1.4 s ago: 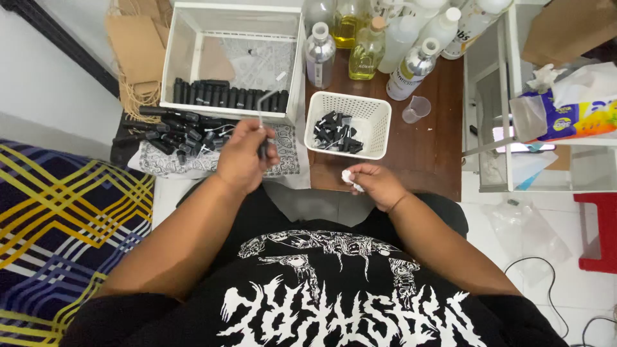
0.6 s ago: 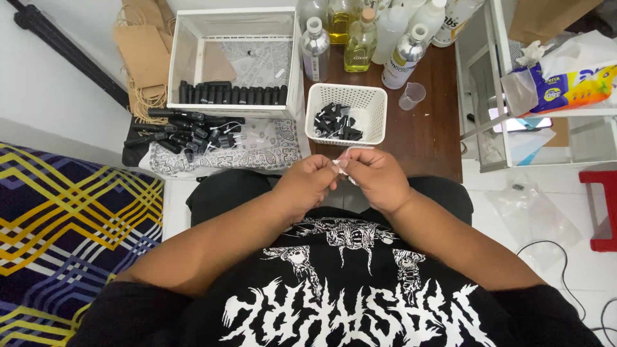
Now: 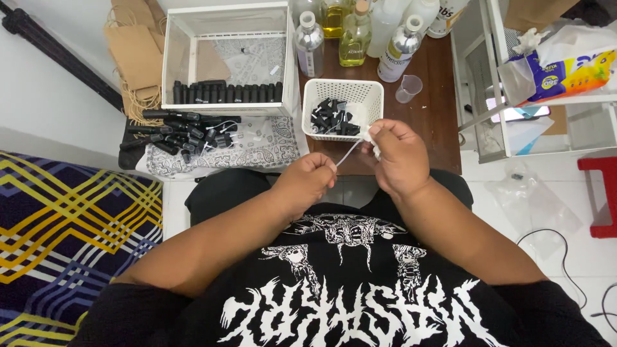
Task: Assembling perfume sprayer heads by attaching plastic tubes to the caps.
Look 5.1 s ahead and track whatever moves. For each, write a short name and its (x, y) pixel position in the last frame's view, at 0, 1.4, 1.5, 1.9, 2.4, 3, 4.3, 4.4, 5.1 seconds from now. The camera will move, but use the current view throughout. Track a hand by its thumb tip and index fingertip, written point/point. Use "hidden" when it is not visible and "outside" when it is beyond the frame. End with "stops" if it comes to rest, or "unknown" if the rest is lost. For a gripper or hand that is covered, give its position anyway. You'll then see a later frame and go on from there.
crumpled white tissue: (372, 143) (381, 137) (387, 132) (337, 171) (334, 150) (351, 134) (345, 184) (343, 184) (351, 196)
black sprayer head with white stem: hidden hidden hidden hidden (313, 162) (313, 148) (325, 165) (327, 168) (333, 186)
thin clear plastic tube: (348, 153) (342, 149) (327, 150) (329, 143) (329, 134) (342, 120) hidden hidden hidden
small clear plastic cap: hidden hidden hidden hidden hidden hidden (312, 168) (313, 168) (322, 190)
left hand: (332, 173)/(335, 173) (324, 175)/(327, 172) (318, 169)/(320, 167) (323, 163)/(324, 166) (317, 149)/(318, 153) (314, 151)/(311, 144) (325, 174)/(321, 166) (320, 169)/(323, 171) (330, 198)/(324, 190)
right hand: (371, 129)/(372, 127) (378, 123)/(381, 119) (385, 118)/(387, 115) (324, 155)/(320, 154) (328, 138)/(326, 137) (344, 120)/(347, 120) (335, 164)/(334, 167) (335, 166)/(333, 167) (356, 157)/(339, 188)

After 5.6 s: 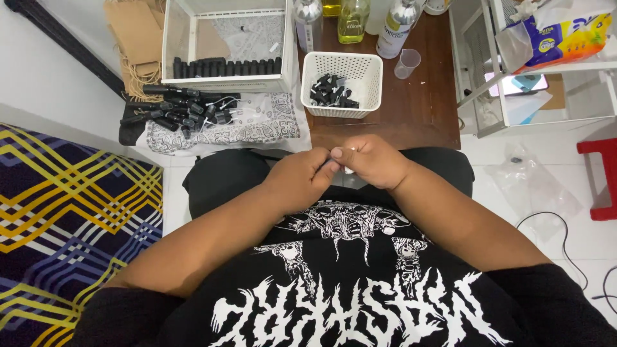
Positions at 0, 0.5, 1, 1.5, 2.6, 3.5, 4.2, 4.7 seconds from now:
crumpled white tissue: (348, 171) (352, 166) (356, 161) (360, 156) (324, 163) (330, 165) (328, 165) (330, 172)
black sprayer head with white stem: (333, 157) (338, 161) (336, 164) (352, 132) (315, 153) (334, 142) (334, 141) (331, 147)
left hand: (336, 164)/(328, 170) (328, 157)/(325, 181) (328, 170)/(320, 184) (297, 155)/(309, 161) (305, 157)/(304, 164) (292, 151)/(300, 161) (299, 160)/(309, 151) (305, 156)/(305, 150)
right hand: (332, 150)/(341, 167) (325, 165)/(338, 172) (328, 171)/(335, 175) (351, 146)/(354, 121) (302, 167)/(302, 136) (321, 148)/(320, 140) (322, 145)/(318, 138) (320, 155)/(316, 146)

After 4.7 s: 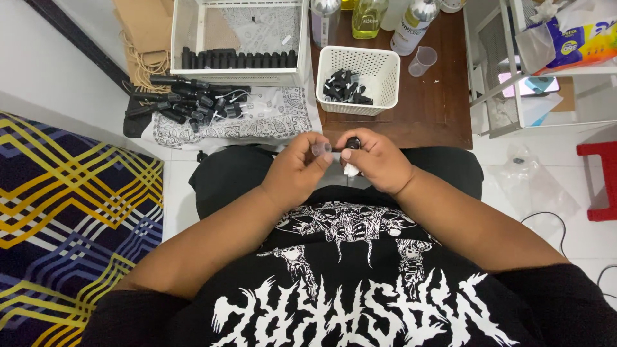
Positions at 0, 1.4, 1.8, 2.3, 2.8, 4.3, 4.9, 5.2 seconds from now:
crumpled white tissue: (351, 170) (350, 153) (339, 154) (327, 174) (334, 158) (338, 150) (350, 126) (377, 91)
black sprayer head with white stem: (353, 145) (312, 154) (321, 154) (322, 153) (321, 155) (321, 150) (350, 100) (361, 90)
small clear plastic cap: (319, 148) (297, 142) (299, 145) (300, 146) (300, 146) (295, 141) (299, 137) (302, 135)
left hand: (328, 153)/(326, 146) (312, 155)/(303, 144) (321, 153)/(308, 144) (322, 155)/(310, 148) (319, 152)/(311, 148) (316, 145)/(302, 138) (310, 137)/(308, 138) (299, 132)/(313, 138)
right hand: (341, 152)/(337, 143) (333, 163)/(334, 149) (329, 162)/(331, 149) (323, 175)/(323, 174) (328, 160)/(328, 155) (334, 153)/(331, 147) (350, 107)/(353, 94) (380, 80)/(397, 75)

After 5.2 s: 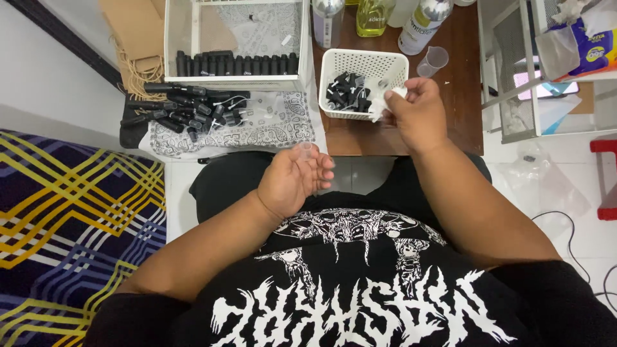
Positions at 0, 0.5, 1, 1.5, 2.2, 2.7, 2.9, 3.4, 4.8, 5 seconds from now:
crumpled white tissue: (384, 103) (343, 165) (339, 173) (349, 180) (336, 185) (333, 182) (332, 182) (336, 182) (330, 178) (333, 186)
black sprayer head with white stem: (367, 101) (385, 78) stops
small clear plastic cap: (305, 152) (306, 153) (308, 160) (327, 178) (325, 179) (323, 176) (325, 176) (327, 181) (319, 175) (323, 178)
left hand: (302, 149)/(316, 155) (335, 169)/(314, 156) (319, 163)/(314, 163) (328, 183)/(334, 180) (332, 186)/(332, 172) (332, 180)/(335, 169) (321, 168)/(334, 179) (341, 189)/(337, 171) (333, 177)/(329, 164) (335, 181)/(335, 167)
right hand: (387, 93)/(406, 85) (341, 172)/(340, 153) (339, 174)/(332, 164) (346, 186)/(347, 172) (343, 184)/(343, 182) (345, 180)/(341, 184) (344, 179)/(343, 181) (342, 182)/(346, 181) (337, 189)/(335, 171) (335, 192)/(336, 182)

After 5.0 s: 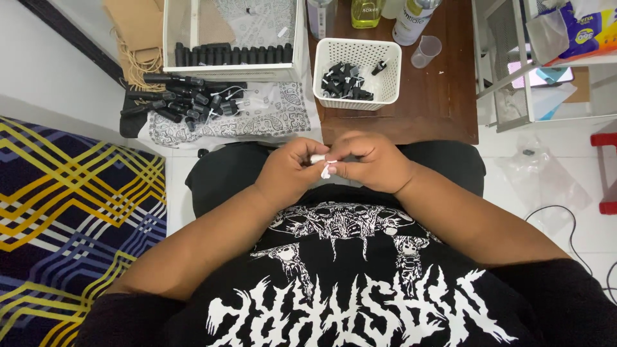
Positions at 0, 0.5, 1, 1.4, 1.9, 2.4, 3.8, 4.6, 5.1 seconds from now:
crumpled white tissue: (324, 165) (323, 165) (325, 154) (328, 155) (337, 145) (335, 150) (366, 141) (366, 144) (367, 147)
small clear plastic cap: (315, 159) (315, 158) (315, 151) (318, 153) (311, 148) (322, 155) (353, 69) stops
left hand: (326, 162)/(327, 149) (326, 165)/(333, 147) (328, 161)/(318, 140) (328, 154)/(324, 145) (316, 149)/(309, 137) (331, 163)/(323, 143) (346, 78)/(328, 83) (219, 110)/(210, 107) (241, 110)/(234, 107)
right hand: (326, 171)/(327, 161) (327, 165)/(328, 157) (330, 155)/(329, 149) (329, 153)/(333, 151) (345, 147)/(340, 140) (336, 149)/(333, 142) (361, 138)/(361, 138) stops

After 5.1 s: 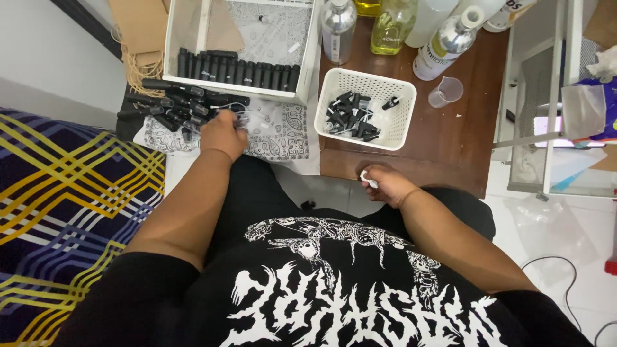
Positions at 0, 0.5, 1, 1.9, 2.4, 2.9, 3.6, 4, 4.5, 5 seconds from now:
crumpled white tissue: (368, 179) (369, 180) (368, 181) (369, 181) (370, 181) (370, 180) (370, 180) (369, 179) (365, 178) (363, 193)
black sprayer head with tube: hidden hidden hidden (241, 109) (239, 97) (231, 107) (238, 106) (244, 112) (259, 110) (335, 166)
left hand: (239, 128)/(234, 123) (254, 133)/(254, 125) (260, 130)/(256, 125) (246, 112)/(250, 105) (231, 93)/(244, 89) (224, 96)/(233, 103) (227, 93)/(242, 102) (238, 97)/(247, 106) (240, 99)/(264, 107) (329, 160)/(345, 165)
right hand: (362, 175)/(362, 172) (362, 176)/(362, 172) (363, 178)/(362, 176) (364, 177)/(362, 175) (365, 177)/(363, 174) (365, 177)/(363, 174) (364, 176)/(363, 173) (365, 175)/(363, 172) (362, 175)/(360, 171) (354, 198)/(361, 186)

